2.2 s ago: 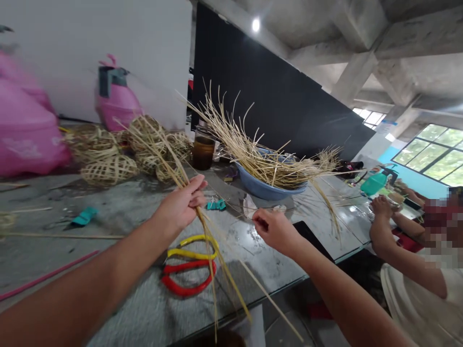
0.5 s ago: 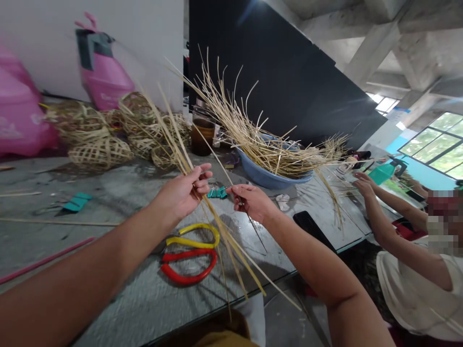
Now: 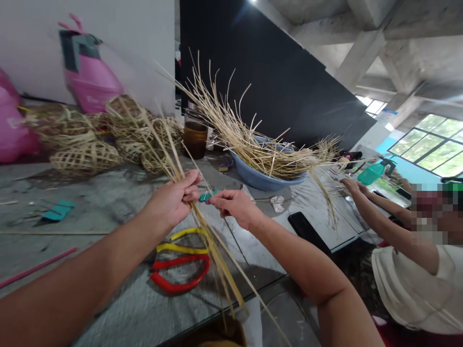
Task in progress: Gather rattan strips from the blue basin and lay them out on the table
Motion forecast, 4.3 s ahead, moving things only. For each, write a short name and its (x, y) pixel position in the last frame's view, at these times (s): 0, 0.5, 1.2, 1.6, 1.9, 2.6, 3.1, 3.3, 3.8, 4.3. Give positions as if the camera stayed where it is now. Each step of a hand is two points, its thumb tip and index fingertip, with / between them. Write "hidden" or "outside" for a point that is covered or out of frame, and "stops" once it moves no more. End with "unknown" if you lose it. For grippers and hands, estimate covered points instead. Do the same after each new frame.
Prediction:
thin dark rattan strip: (217, 202) (204, 193) (204, 197) stops
right hand: (201, 199)/(206, 205) (236, 171)/(232, 176) (261, 170)/(256, 176) (255, 179)/(251, 185) (259, 174)/(258, 179) (267, 161)/(263, 164) (258, 168)/(255, 168) (255, 163)/(253, 164) (255, 159)/(252, 159) (252, 154)/(250, 158)

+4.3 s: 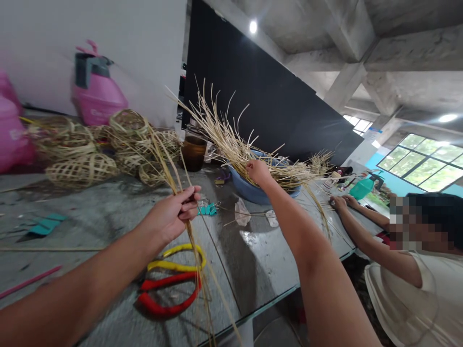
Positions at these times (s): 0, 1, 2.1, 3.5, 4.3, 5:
bundle of rattan strips: (185, 212) (185, 211) (177, 206) (188, 210) (171, 198) (164, 192)
long pale rattan strip: (250, 169) (252, 97) (262, 212) (209, 226) (180, 298) (343, 139)
left hand: (196, 194)/(199, 190) (197, 192)/(197, 187) (186, 186)/(189, 185) (198, 194)/(205, 190) (185, 175)/(183, 173) (172, 173)/(177, 165)
right hand: (249, 168)/(246, 172) (246, 92)/(244, 99) (263, 214)/(259, 217) (207, 231)/(207, 229) (167, 328)/(191, 320) (343, 137)/(326, 141)

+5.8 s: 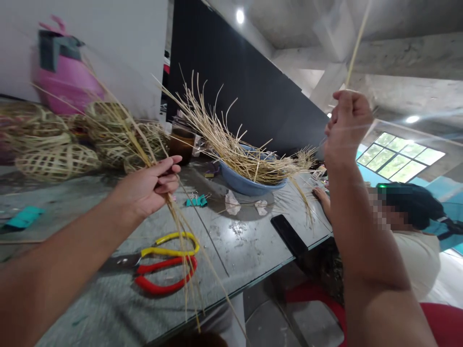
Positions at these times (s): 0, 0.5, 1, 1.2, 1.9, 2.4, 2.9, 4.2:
thin dark rattan strip: (194, 207) (192, 205) (185, 202) (184, 202) (186, 205) (187, 206) stops
long pale rattan strip: (345, 92) (339, 19) (252, 130) (248, 155) hidden hidden hidden hidden
left hand: (173, 167)/(179, 160) (173, 171)/(177, 164) (173, 172)/(177, 166) (173, 174)/(177, 168) (175, 177)/(180, 171) (177, 177)/(181, 172) stops
right hand: (349, 89)/(331, 97) (346, 22)/(321, 28) (256, 130)/(253, 134) (250, 157)/(247, 160) (256, 183)/(250, 181) (263, 158)/(261, 160) (255, 155)/(255, 148) (249, 173)/(244, 173)

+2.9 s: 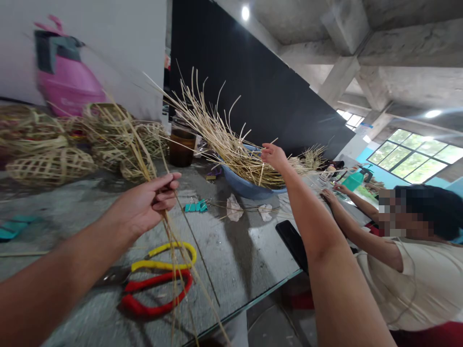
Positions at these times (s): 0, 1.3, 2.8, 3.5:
right hand: (260, 156)/(260, 149) (253, 176)/(247, 176) (257, 183)/(249, 183) (262, 177)/(260, 181)

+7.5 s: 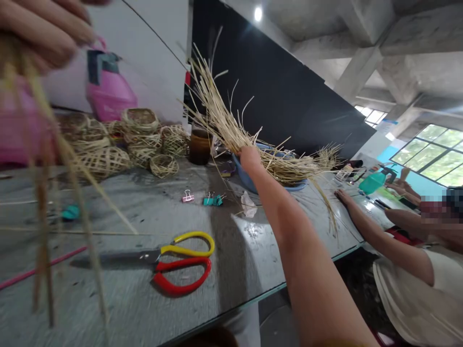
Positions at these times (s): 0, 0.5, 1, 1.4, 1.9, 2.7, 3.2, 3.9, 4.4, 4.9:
bundle of rattan strips: hidden hidden (172, 154) (180, 178) (142, 190) (139, 188) (145, 191) (144, 193) (144, 193) (139, 189)
thin pale rattan strip: hidden hidden (217, 128) (209, 138) (219, 174) (177, 198) hidden hidden hidden hidden
flat pale rattan strip: hidden hidden hidden hidden hidden hidden hidden (203, 149) (207, 160) (189, 235)
right hand: (241, 154)/(240, 156) (241, 154)/(243, 155) (219, 128)/(214, 135) (206, 139)/(205, 143) (226, 177)/(219, 178) (175, 206)/(174, 210) (187, 160)/(184, 165) (203, 134)/(202, 143) (206, 169)/(205, 156) (191, 244)/(189, 245)

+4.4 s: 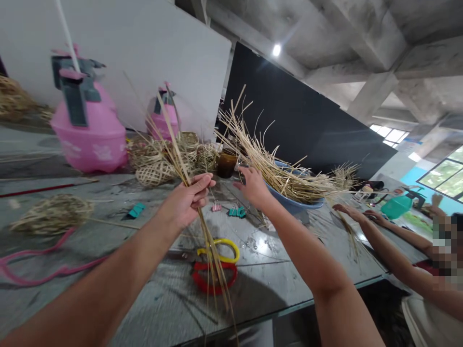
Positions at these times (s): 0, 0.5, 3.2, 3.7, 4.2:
flat pale rattan strip: (236, 175) (221, 240) hidden hidden hidden
right hand: (235, 184)/(234, 172) (222, 249)/(221, 249) (318, 188)/(312, 189) (318, 186)/(316, 183) (348, 177)/(344, 176)

